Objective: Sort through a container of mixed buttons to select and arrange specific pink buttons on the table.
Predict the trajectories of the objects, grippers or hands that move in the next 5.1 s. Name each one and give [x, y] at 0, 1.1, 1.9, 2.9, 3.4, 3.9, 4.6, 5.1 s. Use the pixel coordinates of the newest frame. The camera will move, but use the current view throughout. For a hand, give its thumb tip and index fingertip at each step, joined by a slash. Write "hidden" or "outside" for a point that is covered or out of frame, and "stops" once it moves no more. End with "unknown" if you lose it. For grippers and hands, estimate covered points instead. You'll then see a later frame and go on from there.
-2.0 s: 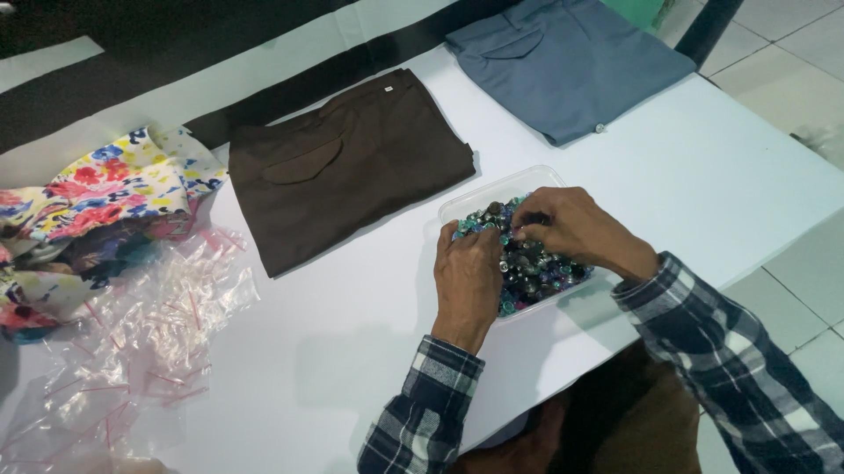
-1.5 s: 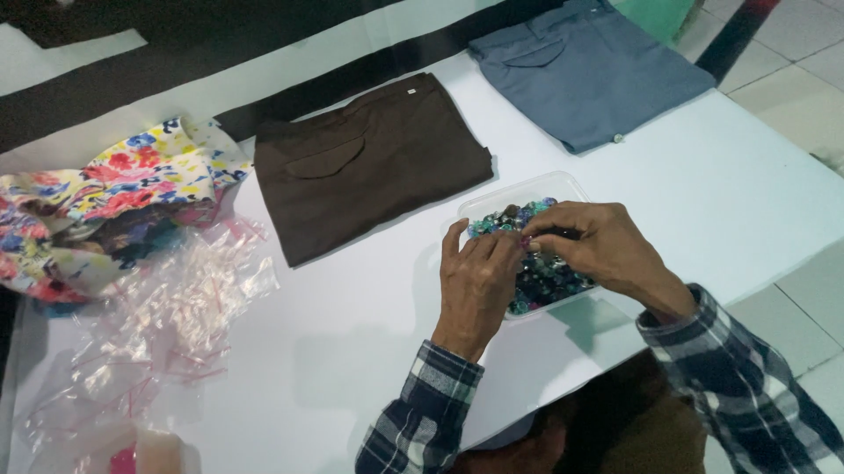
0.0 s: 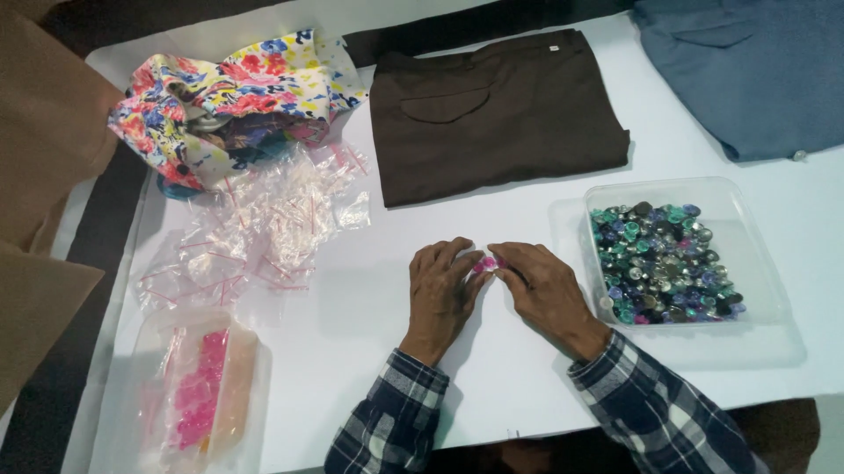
pink button: [477, 269] [501, 266] stops
pink button: [485, 262] [509, 260] stops
pink button: [494, 263] [523, 262] stops
left hand: [485, 272]/[482, 258] [655, 258]/[668, 249] [680, 253]/[694, 226] [686, 238]/[701, 226] [693, 237]/[698, 227] [682, 233]/[687, 222] stops
right hand: [497, 267]/[492, 252] [703, 250]/[694, 239] [702, 243]/[683, 239] [699, 249]/[684, 254] [733, 258]/[716, 254] [703, 229]/[679, 239] [745, 215]/[720, 210] [703, 244]/[694, 249]

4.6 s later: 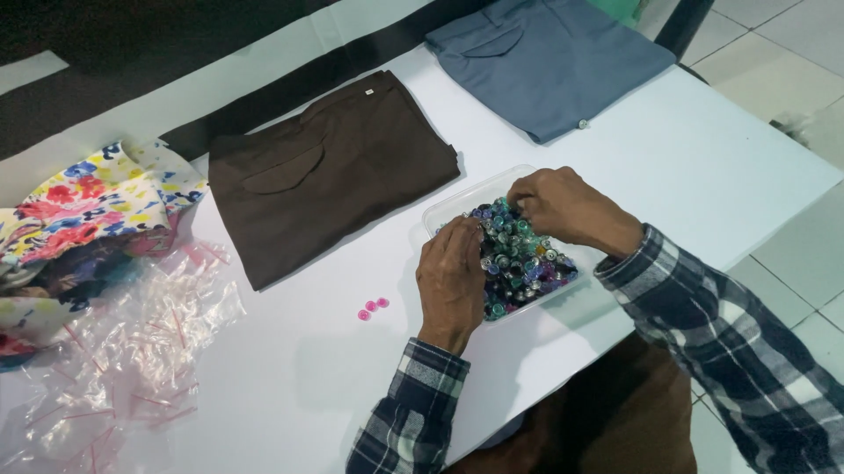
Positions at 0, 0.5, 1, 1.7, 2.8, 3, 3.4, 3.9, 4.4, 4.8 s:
pink button: hidden hidden hidden [483, 237] hidden hidden hidden [355, 331] stops
left hand: [474, 237]/[479, 223] [476, 237]/[478, 224] [475, 237]/[477, 224] [486, 241]/[485, 226] [368, 329]/[362, 322] [364, 341]/[361, 333] [364, 342]/[361, 326] [365, 337]/[349, 319] [459, 280]/[470, 277] [458, 271]/[465, 269]
right hand: [524, 203]/[511, 203] [516, 232]/[517, 236] [543, 235]/[530, 240] [517, 226]/[505, 219] [373, 329]/[365, 316] [372, 331]/[364, 327] [382, 331]/[363, 320] [387, 334]/[369, 318] [515, 264]/[507, 257] [525, 247]/[512, 244]

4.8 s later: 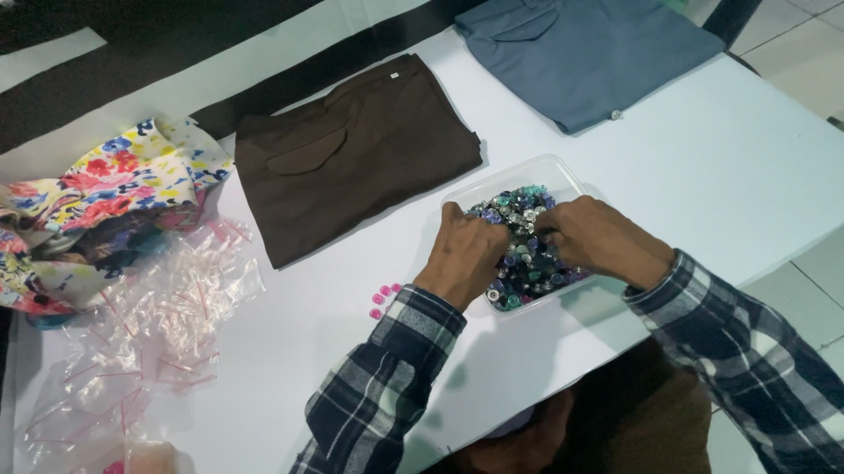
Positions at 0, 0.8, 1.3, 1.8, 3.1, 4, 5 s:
pink button: hidden hidden hidden hidden [497, 217] [393, 300] [415, 314]
pink button: hidden hidden hidden hidden [535, 220] [421, 291] [428, 306]
left hand: [483, 261]/[489, 259] [493, 232]/[510, 221] [494, 225]/[508, 210] [497, 228]/[511, 215] [500, 226]/[506, 207] [393, 307]/[390, 296] [411, 316]/[411, 314]
right hand: [554, 240]/[540, 236] [568, 238]/[552, 237] [548, 225]/[532, 221] [549, 240]/[530, 222] [542, 220]/[530, 207] [423, 292]/[419, 287] [431, 308]/[431, 304]

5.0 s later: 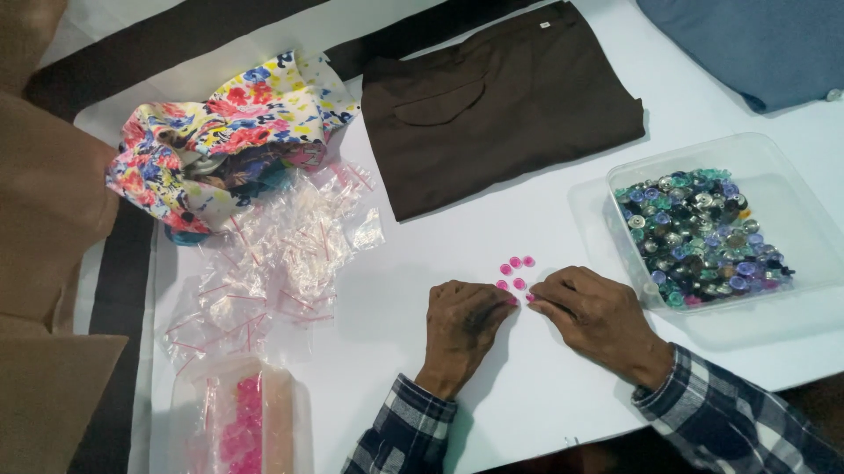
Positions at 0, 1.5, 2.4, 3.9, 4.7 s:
pink button: [530, 298] [524, 294] hidden hidden [508, 301]
left hand: [511, 305]/[512, 304] [512, 301]/[504, 288] [529, 274]/[530, 270] [649, 241]/[666, 237] [656, 280]/[665, 284]
right hand: [533, 300]/[533, 295] [531, 301]/[533, 286] [552, 307]/[534, 286] [753, 218]/[707, 227] [758, 288]/[730, 295]

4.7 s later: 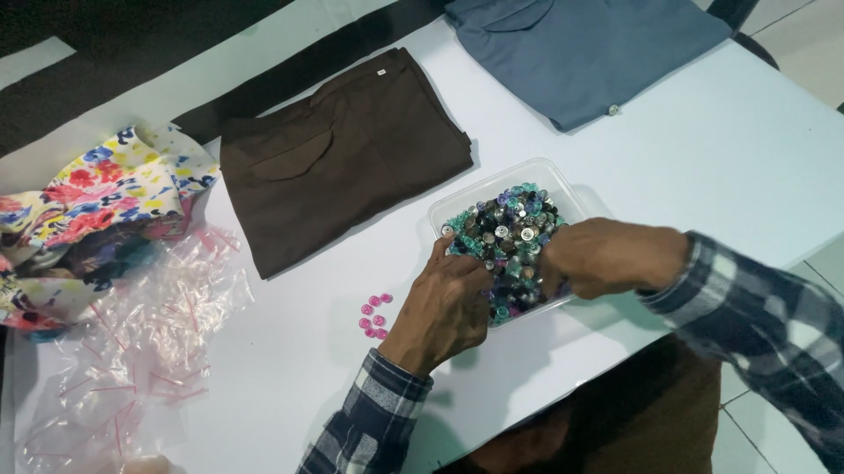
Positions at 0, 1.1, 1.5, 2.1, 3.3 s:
left hand: [480, 297]/[493, 297] [482, 302]/[492, 299] [477, 303]/[491, 297] [478, 304]/[489, 297] [491, 265]/[494, 236]
right hand: [573, 286]/[559, 293] [530, 271]/[524, 267] [523, 233]/[516, 226] [533, 281]/[534, 271] [512, 251]/[486, 232]

